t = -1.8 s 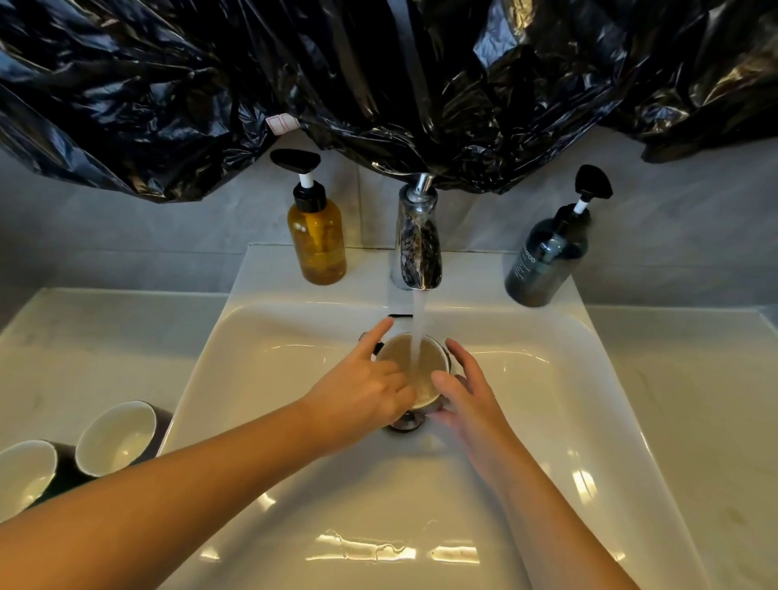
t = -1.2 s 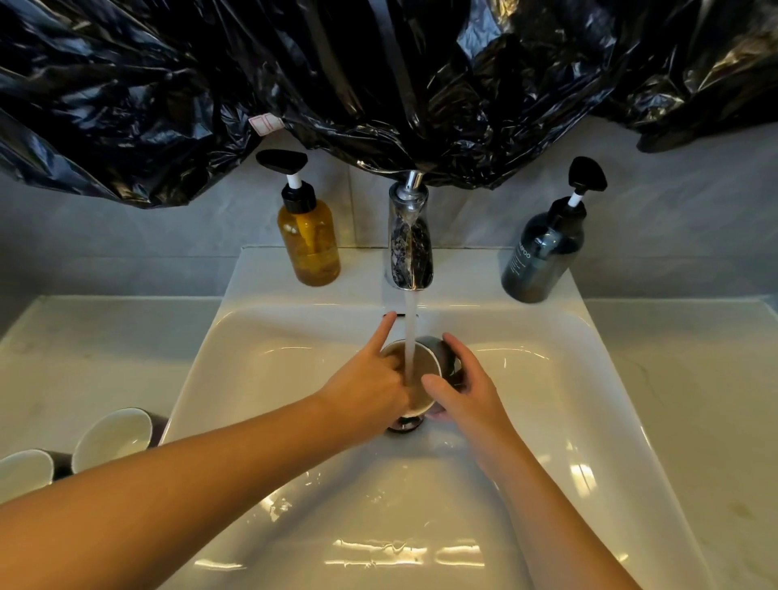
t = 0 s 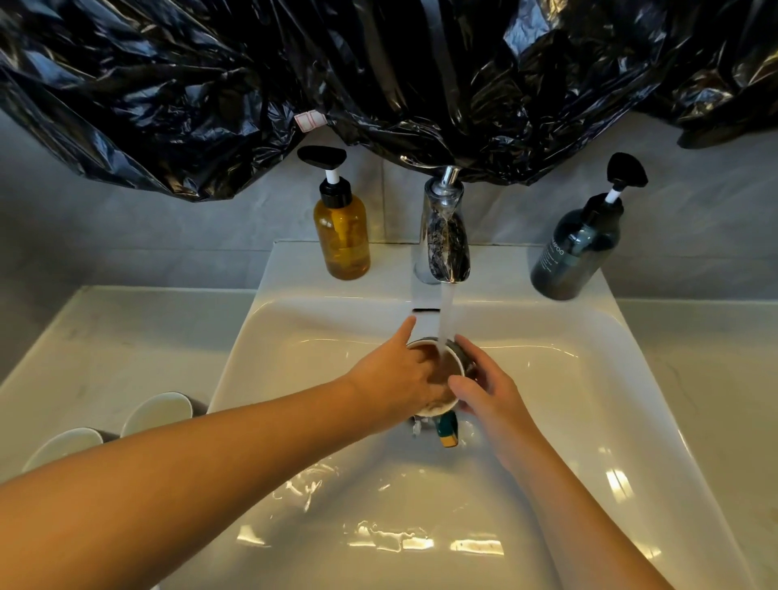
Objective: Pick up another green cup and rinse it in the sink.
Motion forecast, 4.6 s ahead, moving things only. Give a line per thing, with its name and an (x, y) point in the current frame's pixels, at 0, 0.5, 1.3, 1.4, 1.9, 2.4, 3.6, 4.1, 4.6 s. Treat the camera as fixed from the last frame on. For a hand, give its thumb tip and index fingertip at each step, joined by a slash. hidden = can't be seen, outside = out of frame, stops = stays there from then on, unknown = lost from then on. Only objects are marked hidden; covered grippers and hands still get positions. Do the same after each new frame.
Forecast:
dark green mug: (439, 380) (441, 379) (444, 376) (445, 371) (442, 375) (438, 382) (439, 372) (446, 354) (437, 355)
left hand: (400, 401)/(442, 381) (404, 401)/(423, 398) (404, 388)/(429, 381) (408, 381)/(428, 379) (396, 386)/(407, 390) (399, 393)/(417, 390) (440, 372)/(446, 360) (436, 340)/(450, 340) (423, 336)/(448, 350)
right hand: (441, 375)/(451, 335) (446, 380)/(448, 344) (452, 370)/(476, 329) (454, 364)/(484, 326) (443, 374)/(464, 329) (441, 382)/(445, 345) (458, 330)/(438, 326) (471, 315)/(429, 329) (460, 326)/(428, 329)

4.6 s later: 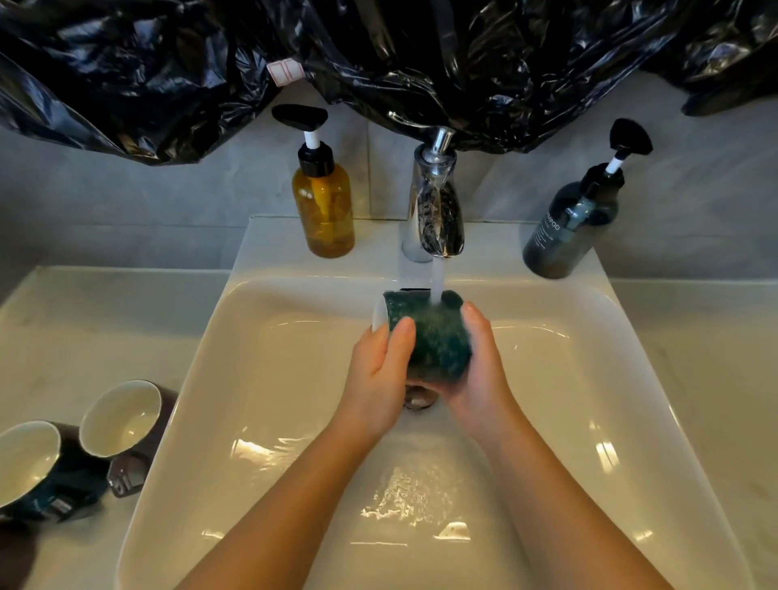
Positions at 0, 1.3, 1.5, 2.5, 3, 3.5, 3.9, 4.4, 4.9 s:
dark green mug: (427, 336) (431, 339) (433, 335) (406, 337) (410, 337) (421, 335) (405, 320) (432, 326) (439, 340)
left hand: (413, 316)/(439, 330) (415, 326)/(430, 329) (431, 327)/(433, 342) (352, 314)/(393, 313) (364, 344)/(371, 340) (373, 325)/(394, 317) (377, 328)/(390, 306) (396, 317)/(421, 317) (442, 358)/(408, 281)
right hand: (451, 305)/(417, 310) (453, 317)/(429, 306) (465, 317)/(434, 304) (415, 337)/(429, 286) (421, 347)/(430, 286) (456, 331)/(435, 294) (459, 303)/(431, 287) (478, 298)/(437, 302) (460, 307)/(420, 329)

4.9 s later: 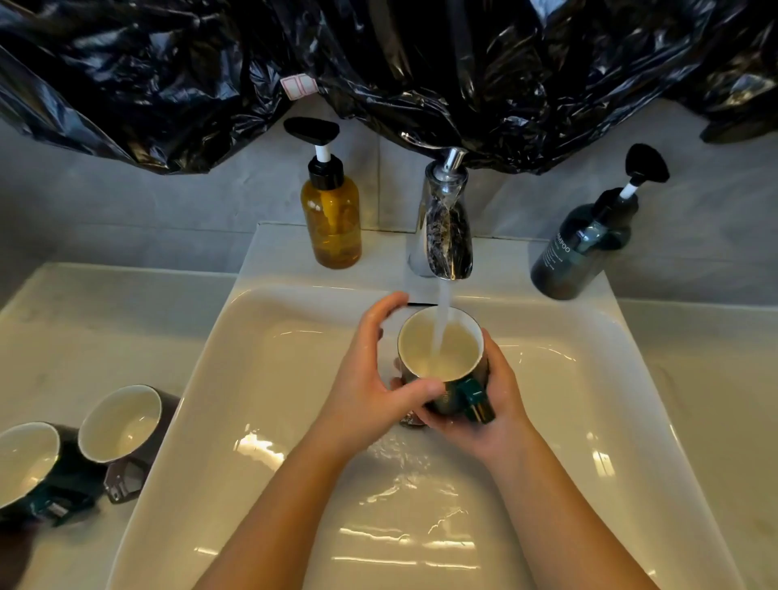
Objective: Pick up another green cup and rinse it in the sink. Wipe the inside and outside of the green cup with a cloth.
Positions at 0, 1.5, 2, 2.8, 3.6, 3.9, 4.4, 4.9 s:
dark green mug: (442, 360) (437, 365) (440, 371) (356, 470) (293, 493) (276, 516) (291, 531) outside
pink cloth: hidden hidden hidden outside outside outside outside (343, 539)
chrome faucet lever: (429, 142) (429, 142) (425, 133) (409, 167) stops
left hand: (445, 381)/(414, 300) (377, 337)/(398, 302) (418, 207)/(428, 121) (340, 447)/(325, 417) outside outside outside outside/(343, 514)
right hand: (465, 326)/(424, 346) (481, 364)/(490, 398) (486, 368)/(495, 398) (404, 490)/(397, 504) (302, 506)/(316, 504) (276, 541)/(307, 539) (289, 561)/(330, 557) outside

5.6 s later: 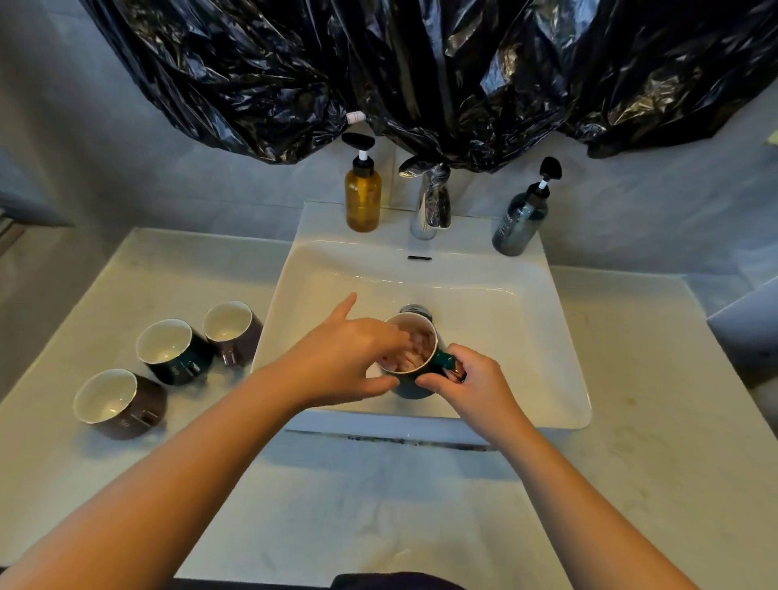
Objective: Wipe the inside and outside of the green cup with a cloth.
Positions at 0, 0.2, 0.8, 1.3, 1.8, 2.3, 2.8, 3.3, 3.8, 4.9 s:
dark green mug: (413, 355) (417, 351) (411, 336) (406, 324) (411, 337) (406, 336) (403, 341) (411, 354) (414, 344) (431, 344)
pink cloth: (413, 348) (414, 346) (413, 327) (402, 314) (400, 347) (396, 344) hidden hidden hidden hidden
left hand: (403, 377)/(417, 347) (375, 381)/(398, 363) (398, 355)/(412, 342) (394, 361)/(418, 336) (408, 379)/(420, 360) (403, 344)/(426, 335) (385, 360)/(394, 359) (426, 360)/(419, 381) (419, 384)/(416, 382) (426, 374)/(410, 385)
right hand: (414, 374)/(427, 372) (420, 369)/(433, 364) (415, 357)/(429, 357) (408, 352)/(430, 355) (407, 370)/(426, 367) (405, 372)/(431, 374) (404, 374)/(422, 372) (410, 387)/(425, 383) (424, 370)/(429, 366) (442, 357)/(452, 355)

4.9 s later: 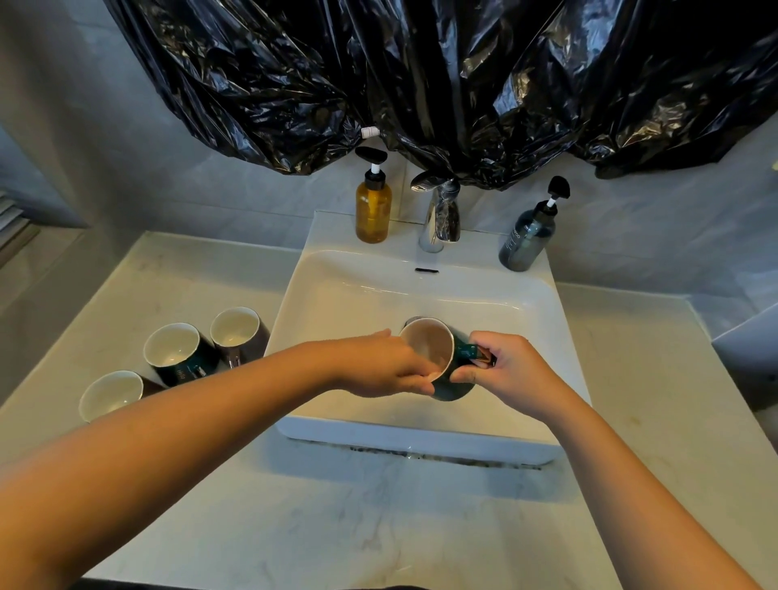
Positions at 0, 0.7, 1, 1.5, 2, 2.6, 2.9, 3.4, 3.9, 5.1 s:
dark green mug: (439, 356) (433, 355) (431, 347) (431, 361) (428, 370) (431, 367) (432, 357) (433, 362) (436, 368) (440, 365)
pink cloth: hidden (434, 355) (433, 352) (428, 368) (417, 378) (426, 378) (435, 367) (438, 376) (438, 379) (435, 382)
left hand: (433, 386)/(417, 397) (410, 375)/(431, 365) (422, 375)/(432, 362) (414, 387)/(427, 372) (389, 391)/(415, 381) (392, 388)/(416, 383) (417, 391)/(437, 369) (412, 387)/(430, 381) (429, 397)/(431, 392) (409, 391)/(427, 384)
right hand: (449, 370)/(460, 368) (451, 360)/(467, 357) (438, 340)/(447, 314) (431, 357)/(443, 327) (428, 366)/(435, 331) (434, 348)/(439, 317) (435, 348)/(435, 326) (439, 351)/(437, 332) (441, 350)/(438, 337) (445, 338)/(440, 326)

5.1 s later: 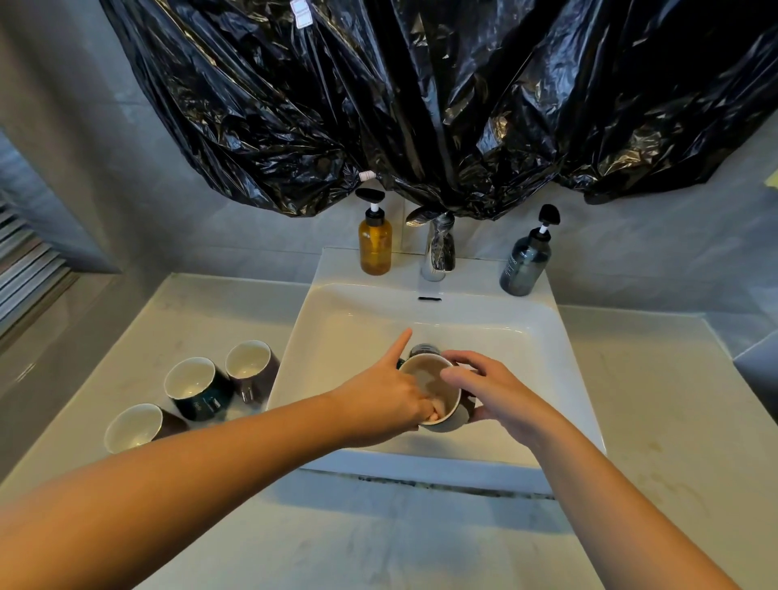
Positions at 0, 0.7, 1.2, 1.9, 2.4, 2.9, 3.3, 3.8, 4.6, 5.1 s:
dark green mug: (438, 391) (435, 387) (439, 392) (438, 389) (408, 398) (384, 405) (385, 398) (398, 407) (400, 397) (407, 381)
pink cloth: (434, 408) (436, 402) hidden hidden hidden (388, 363) (376, 355) (397, 371) (372, 372) (393, 376)
left hand: (408, 417)/(426, 410) (421, 415)/(439, 397) (431, 432)/(441, 403) (426, 448)/(432, 411) (408, 422)/(419, 403) (390, 354)/(385, 376) (376, 369)/(369, 362) (390, 395)/(404, 372) (364, 377)/(374, 357) (379, 400)/(395, 364)
right hand: (440, 363)/(437, 352) (434, 370)/(437, 346) (440, 370)/(433, 358) (444, 362)/(427, 355) (439, 364)/(436, 366) (405, 386)/(400, 408) (406, 369)/(397, 391) (414, 362)/(402, 386) (433, 364)/(422, 388) (439, 349)/(427, 371)

